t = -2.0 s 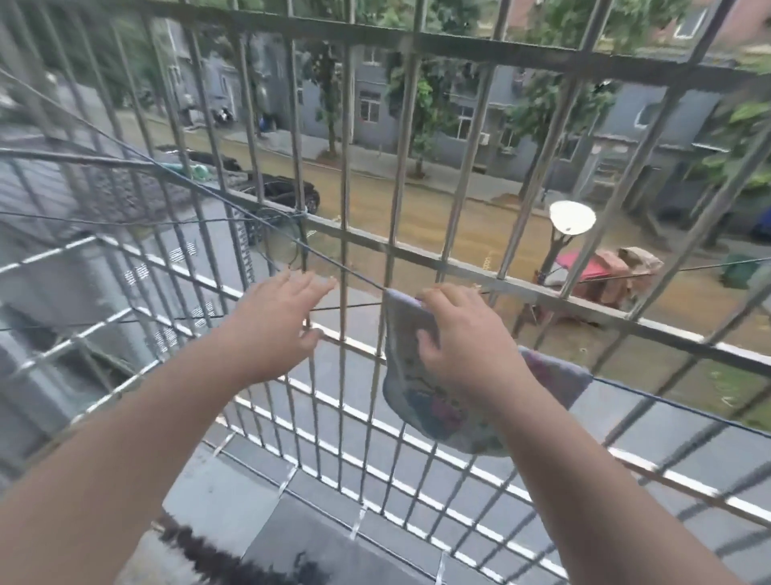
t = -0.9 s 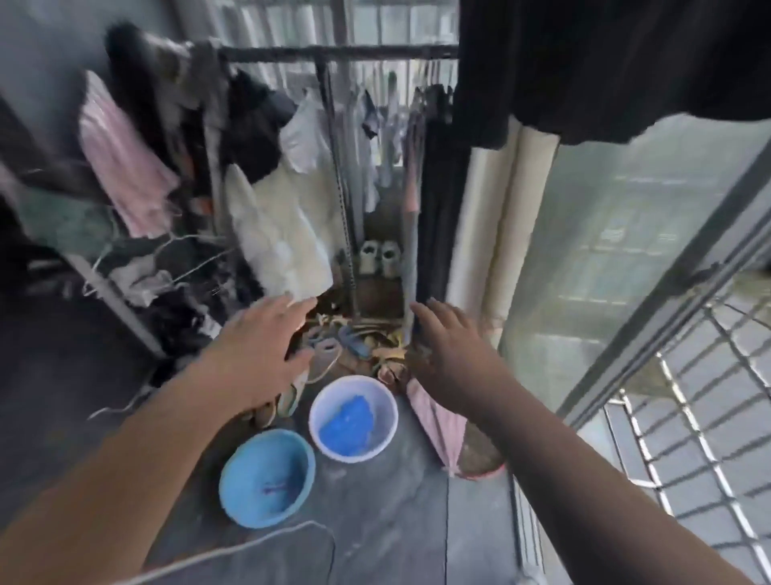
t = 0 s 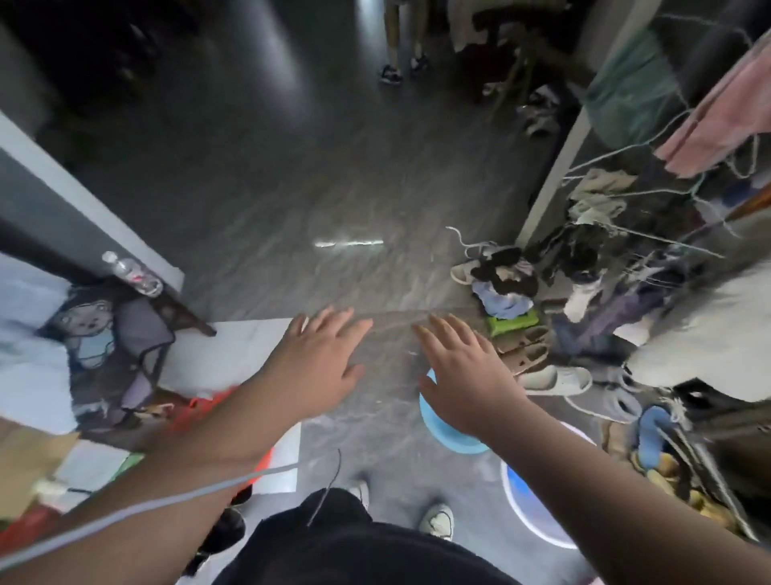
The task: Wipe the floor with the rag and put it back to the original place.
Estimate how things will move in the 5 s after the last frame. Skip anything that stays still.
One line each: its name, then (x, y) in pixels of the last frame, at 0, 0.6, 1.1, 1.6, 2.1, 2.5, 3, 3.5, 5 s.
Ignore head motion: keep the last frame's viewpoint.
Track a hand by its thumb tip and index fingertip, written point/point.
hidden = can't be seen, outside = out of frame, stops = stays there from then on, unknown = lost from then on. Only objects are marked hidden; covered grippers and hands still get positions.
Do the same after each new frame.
left hand: (360, 363)/(367, 318) (206, 262)/(207, 241) (207, 165)/(203, 151) (191, 97)/(180, 85) (117, 50)/(111, 50) (104, 25)/(97, 21) outside outside outside
right hand: (417, 374)/(417, 322) (250, 250)/(247, 217) (231, 146)/(231, 119) (215, 79)/(211, 65) (127, 42)/(123, 31) (112, 12)/(109, 4) outside outside outside

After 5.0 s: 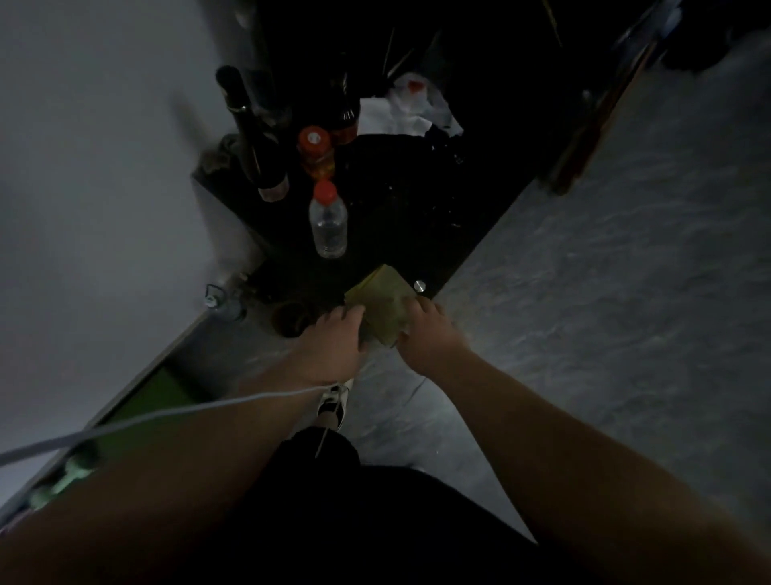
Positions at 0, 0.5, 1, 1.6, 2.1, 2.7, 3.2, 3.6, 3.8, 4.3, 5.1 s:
olive-green patterned rag: (383, 302) (383, 305) (388, 304) (629, 473) outside outside outside outside outside outside outside
left hand: (367, 341)/(361, 305) (366, 318)/(364, 295) (376, 310)/(375, 290) (655, 495)/(657, 490) outside outside outside outside outside unknown
right hand: (399, 333)/(408, 298) (401, 316)/(410, 280) (394, 299)/(399, 290) (618, 528)/(638, 521) outside outside outside unknown

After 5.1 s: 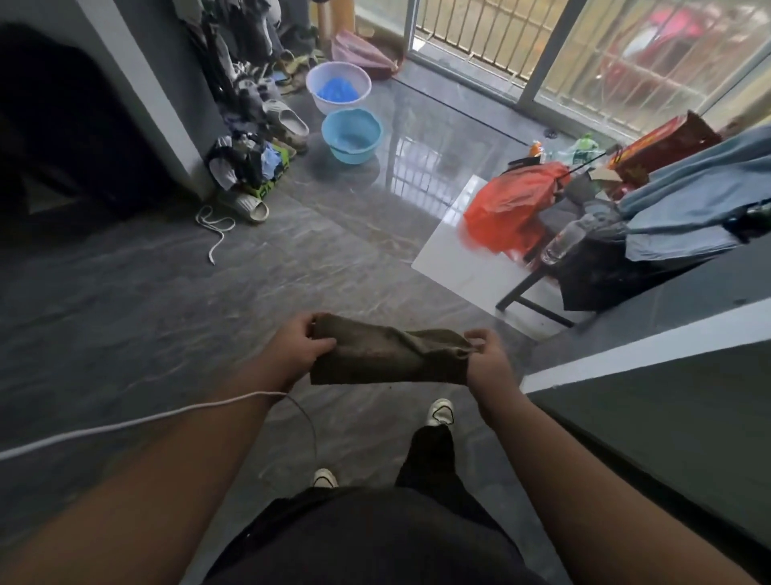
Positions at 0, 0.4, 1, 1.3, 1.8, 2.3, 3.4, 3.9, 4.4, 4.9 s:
olive-green patterned rag: (389, 353) (436, 312) (413, 343) (402, 358) (405, 356) (401, 361) (407, 294) (409, 276) (399, 318) (373, 361)
left hand: (332, 344)/(333, 317) (391, 308)/(393, 291) (386, 338)/(385, 331) (380, 351)/(379, 344) (389, 355)/(392, 342) (395, 367)/(399, 353) (406, 295)/(408, 283) (408, 277)/(410, 265) (398, 320)/(400, 306) (372, 367)/(369, 351)
right hand: (470, 365)/(460, 340) (479, 299)/(479, 303) (441, 335)/(441, 340) (424, 357)/(428, 358) (417, 358)/(417, 354) (405, 366)/(408, 351) (409, 298)/(412, 286) (411, 278)/(414, 267) (399, 323)/(404, 310) (375, 368)/(376, 351)

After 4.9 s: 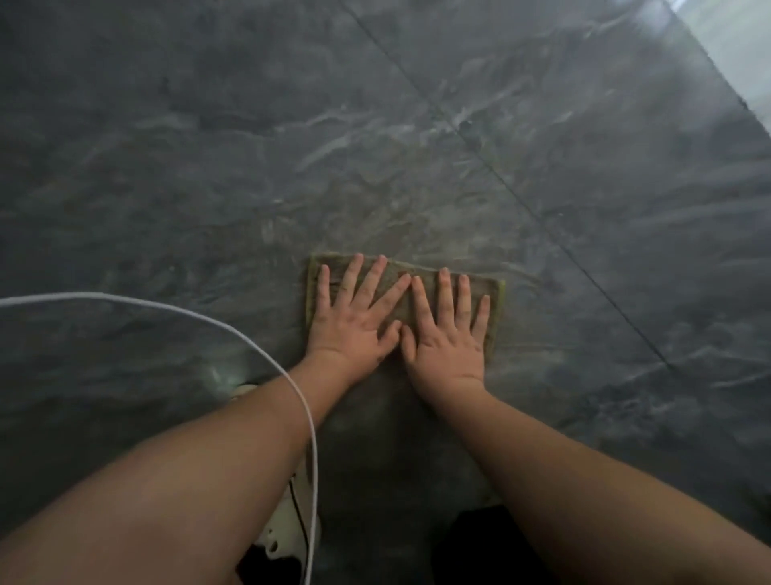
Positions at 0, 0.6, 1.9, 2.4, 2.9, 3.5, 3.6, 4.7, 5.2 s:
olive-green patterned rag: (405, 309) (448, 123) (453, 72) (357, 238) (367, 91) outside outside outside (239, 138)
left hand: (396, 324)/(400, 273) (444, 131)/(451, 74) (450, 83)/(461, 23) (350, 252)/(348, 201) (360, 103)/(364, 45) outside outside outside (236, 147)/(241, 89)
right hand: (404, 329)/(420, 279) (449, 143)/(468, 85) (451, 91)/(473, 35) (364, 262)/(369, 211) (367, 118)/(385, 59) outside outside outside (239, 158)/(266, 107)

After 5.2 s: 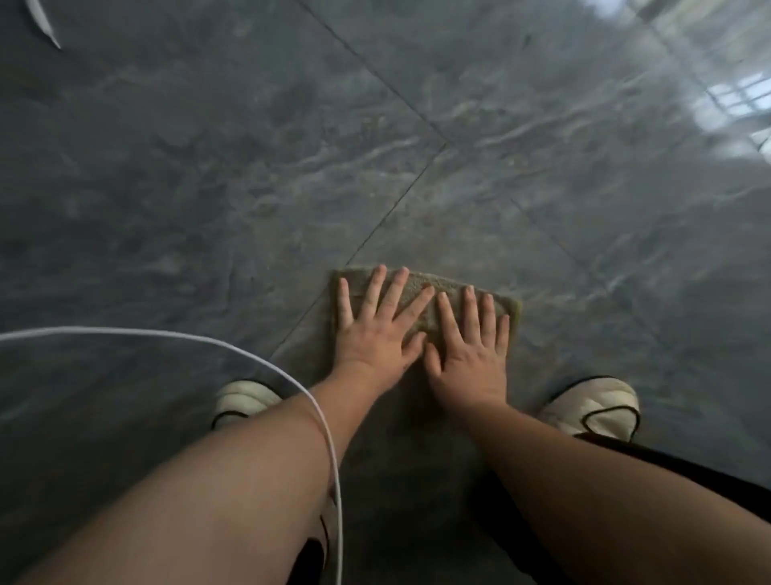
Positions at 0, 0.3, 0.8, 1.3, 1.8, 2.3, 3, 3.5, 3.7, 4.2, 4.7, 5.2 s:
olive-green patterned rag: (425, 326) (419, 318) (425, 133) outside outside (362, 217) (275, 118) outside outside (411, 61) (623, 232) (655, 191)
left hand: (423, 333)/(426, 284) (413, 332)/(413, 282) (424, 140)/(423, 80) outside outside (361, 227)/(354, 171) (275, 137)/(258, 72) outside outside (421, 76)/(394, 16) (621, 253)/(639, 195) (652, 207)/(689, 156)
right hand: (427, 343)/(445, 294) (420, 340)/(433, 288) (434, 145)/(444, 89) outside outside (361, 236)/(372, 182) (280, 152)/(277, 80) outside outside (427, 82)/(415, 13) (616, 261)/(641, 210) (640, 218)/(677, 175)

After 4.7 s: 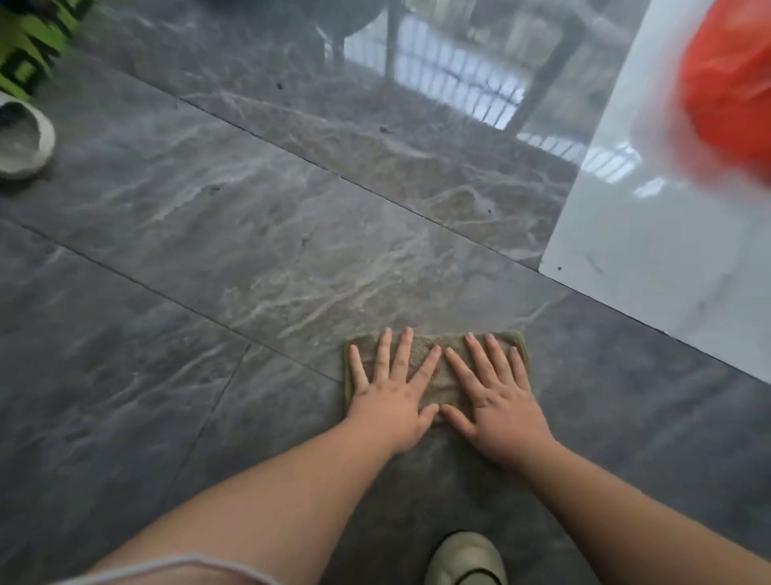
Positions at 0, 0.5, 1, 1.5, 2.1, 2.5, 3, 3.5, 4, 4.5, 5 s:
olive-green patterned rag: (437, 378) (454, 332) (445, 196) (430, 205) (319, 312) (281, 315) (255, 163) (253, 151) (266, 280) (266, 442) (275, 435)
left hand: (440, 400)/(435, 343) (453, 350)/(466, 300) (442, 213)/(454, 167) (430, 221)/(431, 178) (321, 333)/(313, 280) (283, 335)/(274, 281) (259, 180)/(247, 134) (257, 167)/(244, 122) (268, 300)/(256, 249) (264, 466)/(252, 408) (256, 442)/(249, 392)
right hand: (442, 407)/(452, 350) (453, 358)/(473, 310) (443, 215)/(462, 173) (429, 225)/(444, 183) (319, 338)/(331, 283) (292, 331)/(291, 281) (259, 175)/(263, 134) (256, 162)/(263, 123) (269, 302)/(276, 252) (273, 466)/(283, 406) (299, 430)/(302, 378)

